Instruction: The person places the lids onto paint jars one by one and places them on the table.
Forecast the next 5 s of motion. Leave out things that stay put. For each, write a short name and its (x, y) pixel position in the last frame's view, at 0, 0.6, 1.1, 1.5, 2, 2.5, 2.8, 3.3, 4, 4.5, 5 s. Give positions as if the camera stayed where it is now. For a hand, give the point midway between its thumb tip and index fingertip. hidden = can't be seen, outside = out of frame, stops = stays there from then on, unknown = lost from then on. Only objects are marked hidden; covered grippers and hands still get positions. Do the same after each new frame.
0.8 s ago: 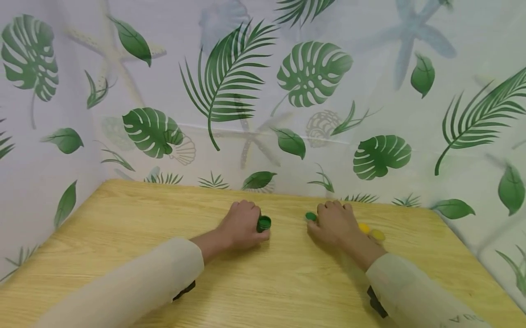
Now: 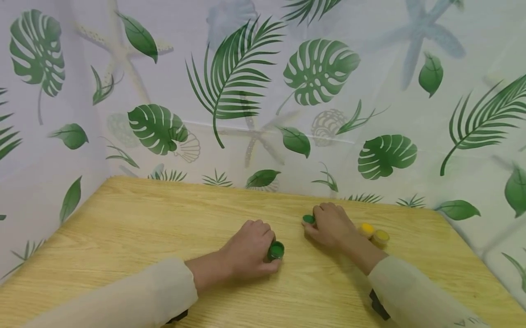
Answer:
green jar lid: (309, 219) (294, 234) (281, 242) (278, 248) (277, 247) (278, 251) (277, 250) stops
right hand: (316, 218) (303, 233) (292, 238) (289, 240) (288, 246) (289, 247) (288, 245) (286, 243) (289, 245) (289, 250) (289, 243)

